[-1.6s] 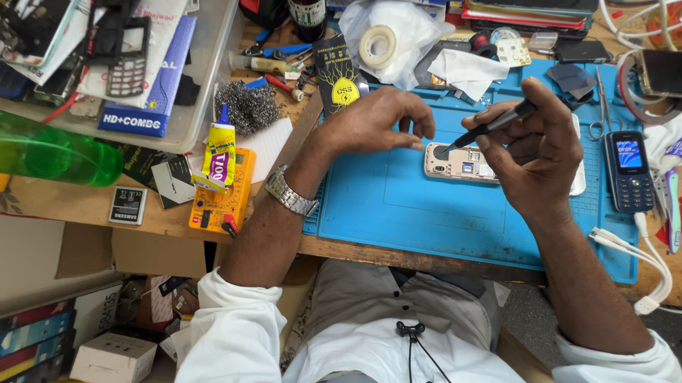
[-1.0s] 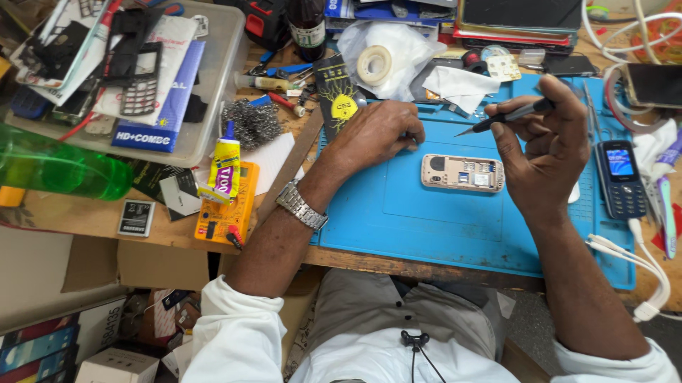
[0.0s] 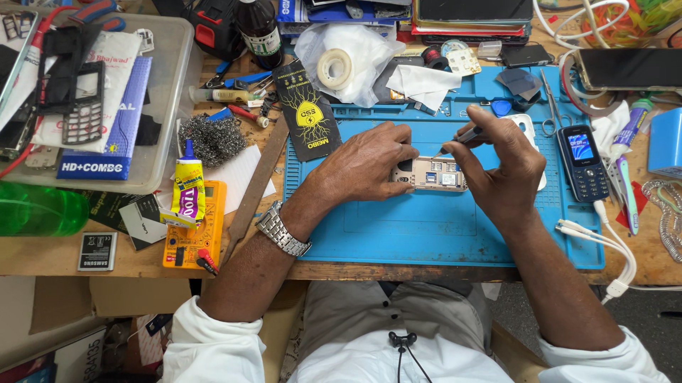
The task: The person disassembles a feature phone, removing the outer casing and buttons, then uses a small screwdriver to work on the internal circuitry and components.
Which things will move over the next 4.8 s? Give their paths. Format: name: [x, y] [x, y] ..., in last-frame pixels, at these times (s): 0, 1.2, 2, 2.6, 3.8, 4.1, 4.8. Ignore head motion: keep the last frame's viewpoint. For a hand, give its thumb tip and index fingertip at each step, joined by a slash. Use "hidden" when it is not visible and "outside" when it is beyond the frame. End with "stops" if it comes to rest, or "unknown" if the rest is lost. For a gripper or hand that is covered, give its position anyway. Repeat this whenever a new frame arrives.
small black and silver screwdriver: [464, 138] [459, 133] [454, 139] [453, 135] [449, 142] stops
left hand: [409, 194]/[413, 160] [408, 196]/[417, 158] [442, 159]/[447, 132] [456, 161]/[448, 135] [418, 208]/[417, 169] stops
right hand: [446, 146]/[471, 108] [442, 142]/[461, 102] [439, 145]/[455, 109] [439, 146]/[452, 102] [439, 153]/[448, 112] stops

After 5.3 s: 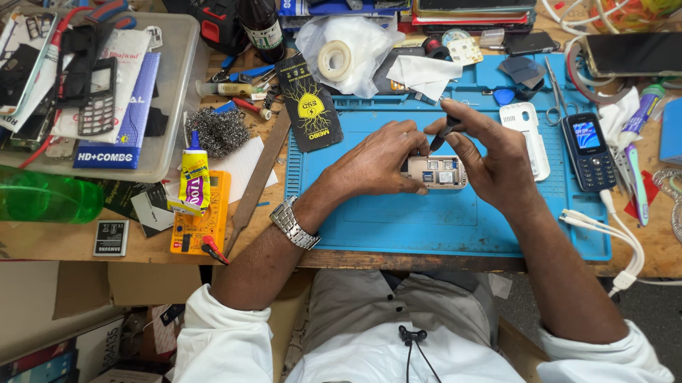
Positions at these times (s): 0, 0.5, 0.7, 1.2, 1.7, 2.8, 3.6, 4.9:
small black and silver screwdriver: [444, 132] [453, 129] [457, 126] [498, 112] [478, 121] [450, 154] [461, 168] [454, 163]
left hand: [422, 197]/[420, 160] [420, 162]/[422, 154] [429, 162]/[422, 154] [427, 153]/[427, 150] [386, 134]/[385, 124] [414, 185]/[420, 152] [415, 185]/[421, 153] [446, 191]/[448, 167]
right hand: [443, 139]/[447, 101] [447, 143]/[468, 86] [448, 141]/[477, 82] [474, 123]/[545, 74] [457, 132]/[505, 85] [435, 167]/[447, 130] [443, 176]/[462, 141] [444, 180]/[453, 143]

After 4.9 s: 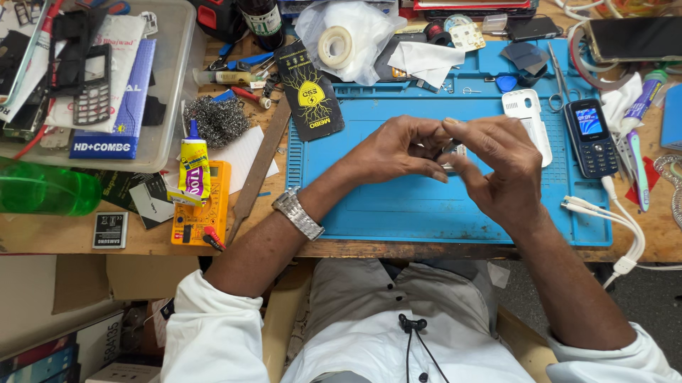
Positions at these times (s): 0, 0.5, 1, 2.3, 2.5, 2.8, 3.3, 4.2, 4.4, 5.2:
small black and silver screwdriver: [450, 147] [452, 140] [453, 142] [444, 147] [445, 147] [476, 136] [507, 119] [497, 128] [490, 124] [479, 123]
left hand: [442, 177]/[444, 154] [438, 166]/[448, 156] [439, 167]/[449, 159] [423, 178]/[423, 163] [424, 173]/[424, 162] [428, 168]/[423, 164] [383, 118]/[384, 113] [416, 182]/[425, 146] [415, 182]/[423, 145] [423, 175]/[462, 127]
right hand: [440, 165]/[448, 126] [439, 152]/[447, 118] [445, 151]/[450, 116] [442, 158]/[454, 120] [443, 163]/[458, 119] [462, 152]/[515, 98] [489, 131]/[547, 90] [480, 134]/[511, 102] [471, 132]/[505, 97] [462, 124]/[490, 86]

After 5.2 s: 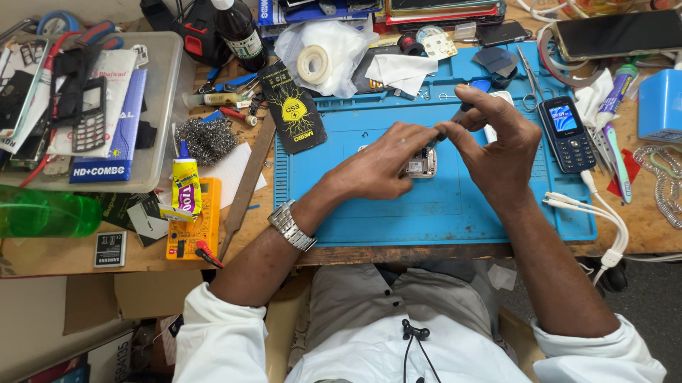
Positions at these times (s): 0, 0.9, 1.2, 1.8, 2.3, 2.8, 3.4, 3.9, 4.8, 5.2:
small black and silver screwdriver: [452, 123] [448, 121] [444, 124] [452, 122] [454, 114] [446, 117] [448, 120] [454, 119] [469, 112] [497, 99]
left hand: [408, 177]/[440, 128] [441, 134]/[445, 101] [449, 147]/[440, 110] [448, 143]/[445, 96] [443, 135]/[438, 96] [448, 140]/[443, 99] [450, 146]/[448, 110] [419, 191]/[431, 146] [422, 178]/[428, 144] [381, 122]/[373, 117]
right hand: [438, 126]/[458, 88] [437, 131]/[456, 90] [442, 127]/[452, 95] [444, 130]/[453, 98] [441, 127]/[462, 85] [442, 129]/[457, 97] [442, 127]/[459, 91] [446, 131]/[461, 86] [453, 129]/[497, 68] [479, 117]/[550, 71]

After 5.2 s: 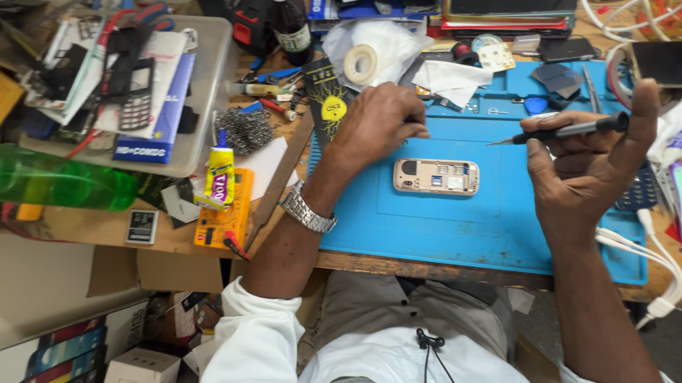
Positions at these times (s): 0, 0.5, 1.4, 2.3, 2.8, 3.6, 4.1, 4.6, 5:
beige feature phone body: [436, 177] [441, 177] [448, 177] stops
small black and silver screwdriver: [562, 131] [524, 148] [518, 178] [513, 189] [504, 181] [512, 176] [516, 180] [520, 180] [507, 180]
left hand: [425, 136]/[416, 129] [440, 178]/[455, 144] [456, 200]/[470, 168] [495, 197]/[486, 182] [489, 200]/[499, 172] [495, 195]/[510, 150] [494, 189]/[511, 148] [495, 199]/[508, 142] [497, 196]/[515, 146]
right hand: [535, 146]/[633, 112] [509, 154]/[561, 115] [493, 180]/[536, 155] [495, 192]/[514, 158] [498, 185]/[517, 153] [498, 179]/[517, 148] [507, 184]/[523, 147] [497, 189]/[524, 151] [505, 186]/[519, 155]

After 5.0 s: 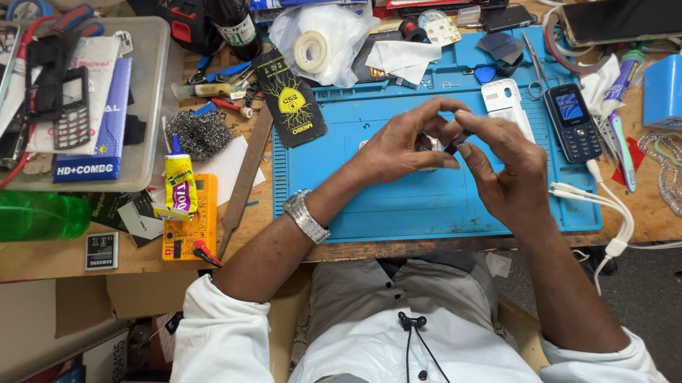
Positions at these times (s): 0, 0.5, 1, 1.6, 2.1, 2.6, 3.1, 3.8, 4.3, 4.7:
beige feature phone body: [405, 152] [405, 156] [410, 155] [398, 154] [399, 153] [429, 117] [412, 136] [417, 138] stops
small black and silver screwdriver: [456, 143] [465, 141] [468, 138] [502, 112] [483, 148] stops
left hand: [455, 163]/[464, 112] [456, 168]/[465, 125] [425, 181]/[441, 137] [418, 142]/[414, 136] [371, 162]/[368, 134] [417, 117]/[422, 75] [413, 104]/[421, 91] [421, 105]/[429, 94] stops
right hand: [458, 150]/[464, 117] [455, 155]/[472, 115] [453, 157]/[483, 102] [476, 135]/[561, 84] [470, 159]/[475, 120] [443, 146]/[450, 119] [429, 178]/[423, 156] [427, 182]/[422, 164] [425, 186]/[422, 150] [426, 184]/[422, 150]

